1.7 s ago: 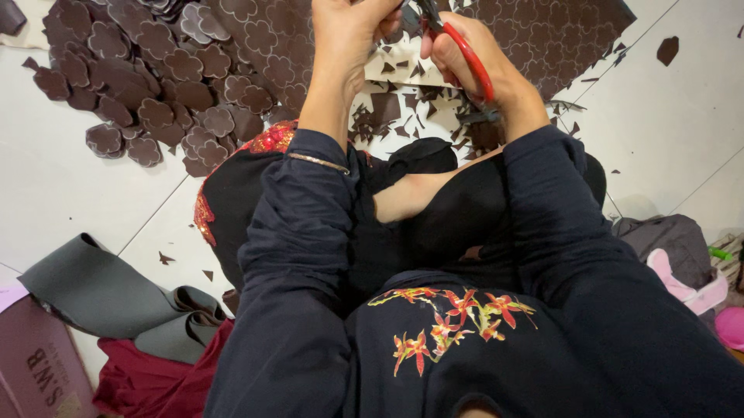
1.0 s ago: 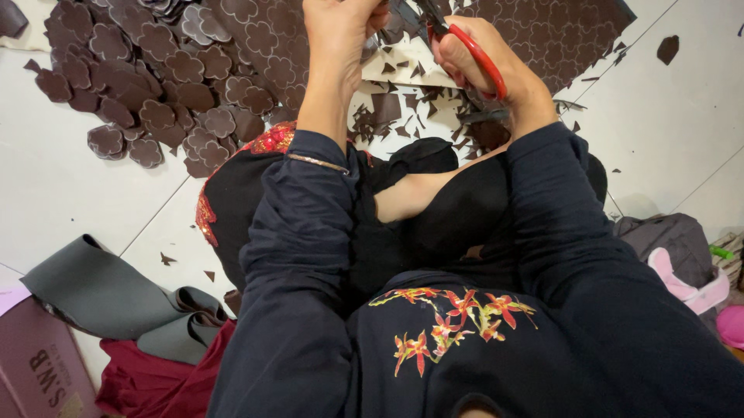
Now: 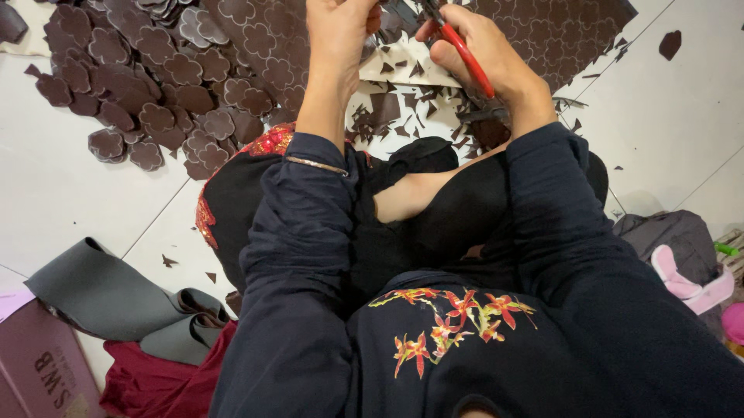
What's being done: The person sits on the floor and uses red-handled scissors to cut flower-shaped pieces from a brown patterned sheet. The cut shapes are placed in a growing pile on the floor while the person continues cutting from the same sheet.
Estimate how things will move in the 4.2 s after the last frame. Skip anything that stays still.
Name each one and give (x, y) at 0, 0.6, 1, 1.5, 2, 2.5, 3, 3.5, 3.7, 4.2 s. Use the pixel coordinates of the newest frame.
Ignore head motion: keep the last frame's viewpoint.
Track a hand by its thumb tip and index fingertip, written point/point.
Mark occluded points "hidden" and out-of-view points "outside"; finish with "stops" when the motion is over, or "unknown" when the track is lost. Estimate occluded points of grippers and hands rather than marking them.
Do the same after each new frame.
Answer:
red-handled scissors: (446, 31) (445, 33) (447, 32) (456, 18) (440, 30) (437, 31) (436, 32) (460, 5) outside outside
brown flower-shaped piece: (387, 16) (388, 17) (387, 18) (384, 10) outside outside outside outside outside (399, 8)
left hand: outside outside/(374, 2) outside outside outside outside outside outside outside (390, 11)/outside
right hand: (433, 59)/(429, 37) (435, 56)/(427, 45) (445, 50)/(431, 56) (436, 24)/(432, 44) (430, 54)/(423, 47) (429, 55)/(421, 51) (432, 43)/(426, 63) (437, 5)/(442, 31) (428, 6)/(436, 30) (423, 18)/(438, 15)

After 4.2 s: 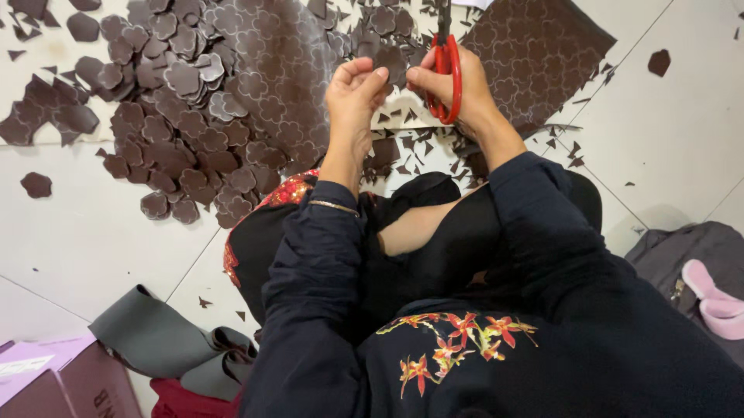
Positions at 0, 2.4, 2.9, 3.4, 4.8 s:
red-handled scissors: (444, 49) hidden hidden (649, 46) (459, 50)
brown flower-shaped piece: (391, 65) (246, 60) hidden hidden hidden
left hand: (383, 69)/(370, 60) (275, 36)/(214, 30) (518, 119)/(532, 95) (483, 125)/(491, 114) (386, 70)/(379, 46)

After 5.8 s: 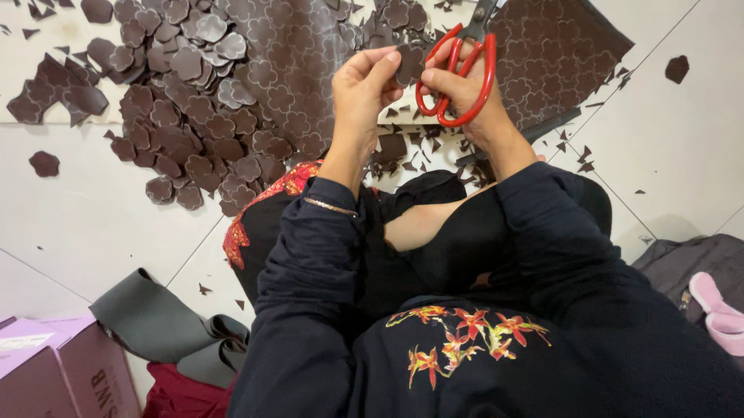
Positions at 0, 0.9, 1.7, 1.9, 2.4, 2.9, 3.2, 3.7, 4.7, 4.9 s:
red-handled scissors: (467, 50) (468, 57) (472, 70) (470, 72) (475, 59) (478, 62) (472, 63) (461, 60) (530, 39) (474, 55)
brown flower-patterned sheet: (296, 70) (296, 70) (296, 70) (296, 70) (296, 70) (296, 70) (332, 82) (382, 65) (394, 35) (346, 23)
left hand: (393, 56)/(397, 52) (384, 50)/(399, 50) (409, 70)/(413, 52) (415, 82)/(417, 52) (399, 77)/(403, 58) (272, 86)/(235, 61) (273, 71)/(254, 49) (328, 34)/(320, 19) (308, 24)/(342, 16) (284, 21)/(312, 1)
right hand: (427, 75)/(434, 67) (432, 69)/(440, 58) (436, 61)/(435, 56) (434, 65)/(438, 57) (440, 57)/(449, 53) (449, 51)/(459, 47) (442, 54)/(451, 50) (438, 48)/(434, 55) (496, 26)/outside (433, 72)/(442, 40)

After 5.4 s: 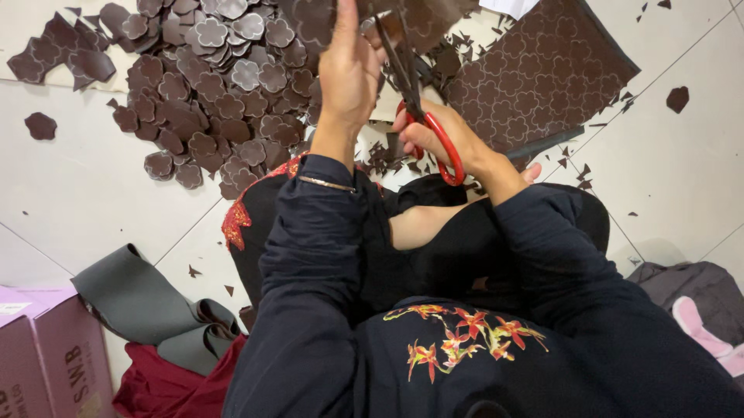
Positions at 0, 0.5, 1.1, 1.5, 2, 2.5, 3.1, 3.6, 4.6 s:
red-handled scissors: (416, 113) (439, 97) (444, 97) (443, 97) (449, 98) stops
brown flower-patterned sheet: (389, 17) (428, 30) (446, 33) (443, 34) (442, 33) (439, 34) (438, 31) (441, 32) (408, 40)
left hand: (340, 12)/outside (390, 29)/(420, 57) (385, 26)/(436, 50) (386, 30)/(443, 36) (389, 31)/(460, 50) (385, 32)/(446, 29) (382, 31)/(420, 72) (394, 39)/(416, 82) (332, 48)/(341, 8)
right hand: (406, 130)/(402, 127) (440, 107)/(416, 110) (451, 120)/(419, 109) (453, 127)/(417, 108) (463, 119)/(424, 114) (466, 119)/(434, 123) (458, 116)/(442, 125) (469, 110)/(436, 125) (420, 117)/(464, 101)

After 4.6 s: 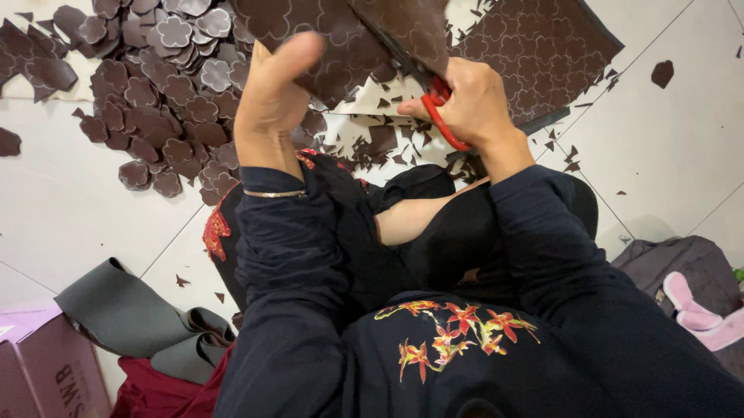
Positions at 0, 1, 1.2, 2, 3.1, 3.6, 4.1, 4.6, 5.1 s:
red-handled scissors: (428, 88) (429, 100) (428, 99) (428, 101) (444, 110) (443, 112) (445, 114) (446, 114) (449, 109)
brown flower-patterned sheet: (349, 41) (344, 47) (345, 48) (352, 55) (368, 52) (376, 56) (378, 55) stops
left hand: (298, 44)/outside (289, 16)/(311, 6) (291, 22)/(306, 2) (322, 47)/(326, 20) (344, 56)/(347, 28) (356, 59)/(360, 34) (359, 62)/(363, 39) (359, 65)/(363, 41) (362, 68)/(370, 45)
right hand: (399, 110)/(444, 90) (446, 116)/(434, 135) (446, 116)/(431, 135) (441, 110)/(425, 134) (444, 102)/(423, 130) (455, 103)/(417, 129) (459, 106)/(412, 122) (454, 107)/(416, 123) (459, 101)/(413, 120)

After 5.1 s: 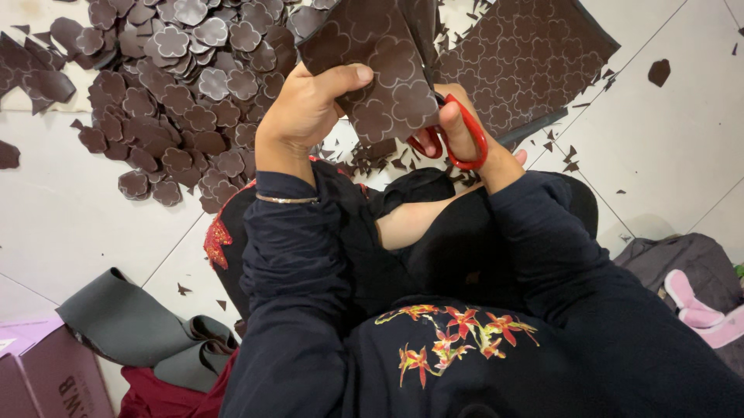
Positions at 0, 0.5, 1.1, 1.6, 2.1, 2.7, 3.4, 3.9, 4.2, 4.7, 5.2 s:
red-handled scissors: (446, 116) (441, 102) (443, 103) (439, 111) (437, 114) (432, 108) (434, 102) (431, 99) (431, 99) (430, 95) (458, 57)
brown flower-patterned sheet: (379, 65) (376, 67) (373, 73) (368, 80) (366, 84) (381, 92) (382, 95) (379, 94) (380, 95) (378, 95) (393, 63)
left hand: (359, 77)/(366, 53) (360, 79)/(364, 54) (305, 69)/(354, 20) (311, 69)/(354, 21) (339, 97)/(357, 32) (364, 106)/(376, 38) (366, 104)/(388, 42) (362, 100)/(384, 39) (364, 101)/(390, 41) (362, 99)/(391, 42) (378, 68)/(384, 23)
right hand: (456, 109)/(411, 126) (457, 110)/(422, 131) (451, 109)/(415, 126) (446, 125)/(416, 133) (442, 131)/(409, 130) (447, 120)/(425, 132) (461, 111)/(411, 130) (459, 106)/(403, 122) (461, 106)/(411, 128) (475, 100)/(413, 124) (441, 72)/(431, 79)

